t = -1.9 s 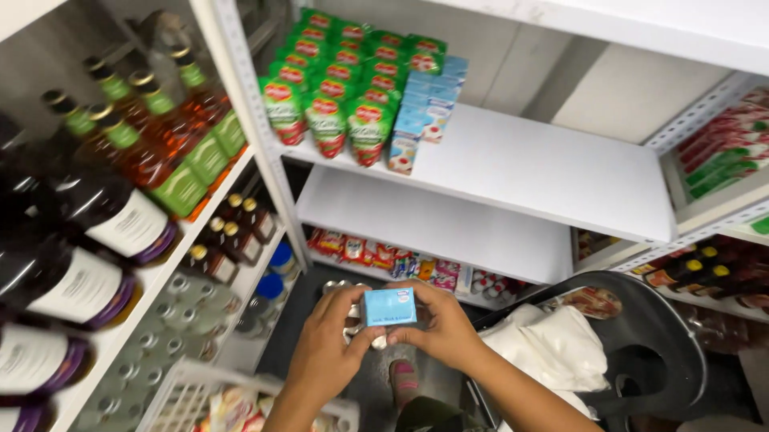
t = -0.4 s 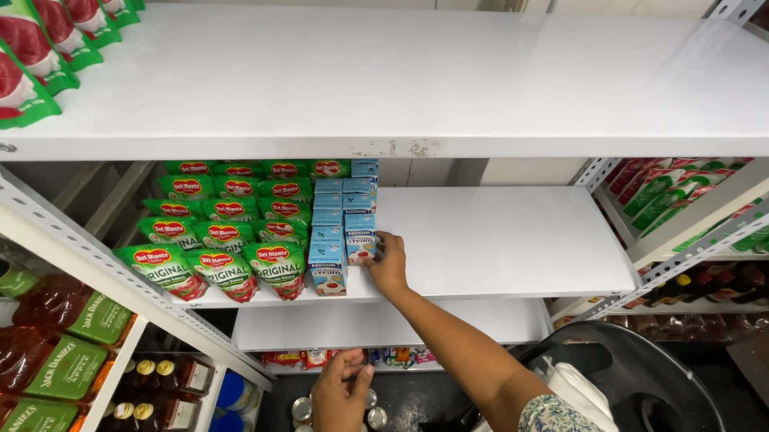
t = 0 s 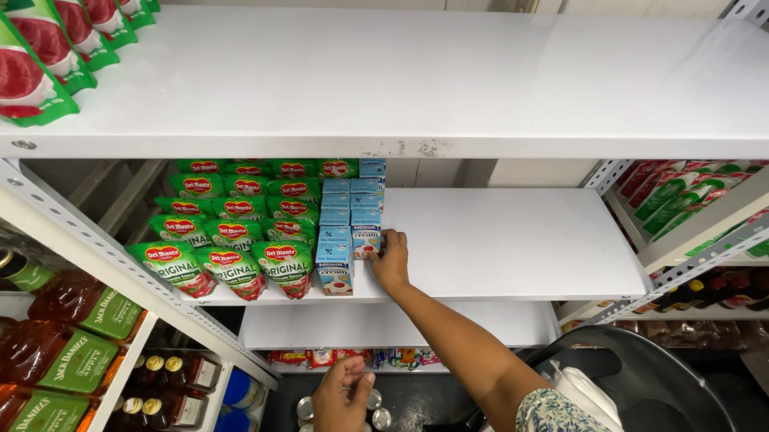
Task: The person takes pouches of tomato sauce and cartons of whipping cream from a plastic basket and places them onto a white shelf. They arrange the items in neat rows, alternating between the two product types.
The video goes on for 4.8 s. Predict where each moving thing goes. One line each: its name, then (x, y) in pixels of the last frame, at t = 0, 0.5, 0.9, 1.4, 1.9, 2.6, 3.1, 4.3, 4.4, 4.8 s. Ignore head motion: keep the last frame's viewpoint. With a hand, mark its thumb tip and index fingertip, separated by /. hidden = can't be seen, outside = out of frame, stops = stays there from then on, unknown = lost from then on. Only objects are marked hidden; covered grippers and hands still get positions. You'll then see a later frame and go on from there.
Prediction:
blue Nestle cream carton: (367, 236) (375, 216) stops
blue Nestle cream carton: hidden hidden hidden outside outside outside outside (389, 263) (385, 253) (379, 245)
left hand: (369, 375)/(358, 359) (339, 419)/(327, 400) outside outside outside outside outside (390, 414)/(371, 378) (389, 406)/(371, 372) (382, 394)/(366, 372)
right hand: (366, 251)/(379, 233) (364, 275)/(395, 247) outside outside outside outside outside (389, 274)/(395, 247) (386, 263)/(393, 238) (379, 249)/(388, 228)

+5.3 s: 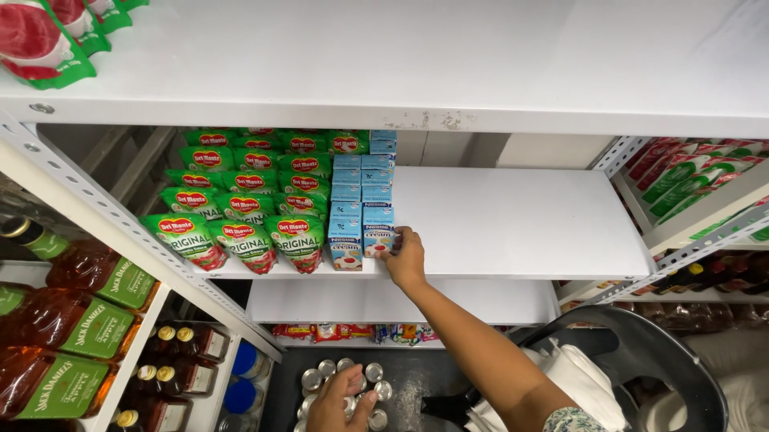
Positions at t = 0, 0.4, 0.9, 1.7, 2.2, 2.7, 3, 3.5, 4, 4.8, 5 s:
blue Nestle cream carton: (379, 233) (379, 230) (378, 227) (386, 204) stops
blue Nestle cream carton: outside outside outside outside outside outside outside outside outside outside (370, 391)
left hand: (371, 392)/(357, 365) (370, 397)/(355, 372) (363, 410)/(347, 382) outside outside outside outside outside outside outside outside/(314, 413)
right hand: (377, 254)/(395, 231) (378, 250)/(392, 230) (378, 248)/(396, 225) outside outside outside outside outside outside outside (371, 414)/(370, 374)

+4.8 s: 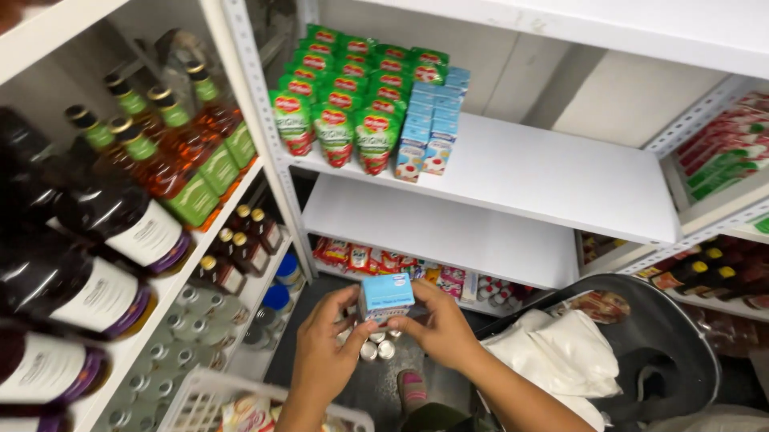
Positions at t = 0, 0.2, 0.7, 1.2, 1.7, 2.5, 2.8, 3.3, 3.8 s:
blue Nestle cream carton: (388, 299) (425, 246) (436, 176) (439, 165) stops
left hand: (372, 321)/(355, 289) (404, 275)/(386, 244) (417, 245)/(409, 228) (412, 253)/(405, 239) (412, 256)/(406, 241) (392, 278)/(385, 262) (353, 325)/(342, 309) outside outside
right hand: (386, 327)/(386, 296) (421, 268)/(423, 243) (436, 188)/(444, 172) (438, 178)/(448, 164) (431, 181)/(452, 161) (423, 201)/(453, 170) (364, 272)/(380, 239) outside outside

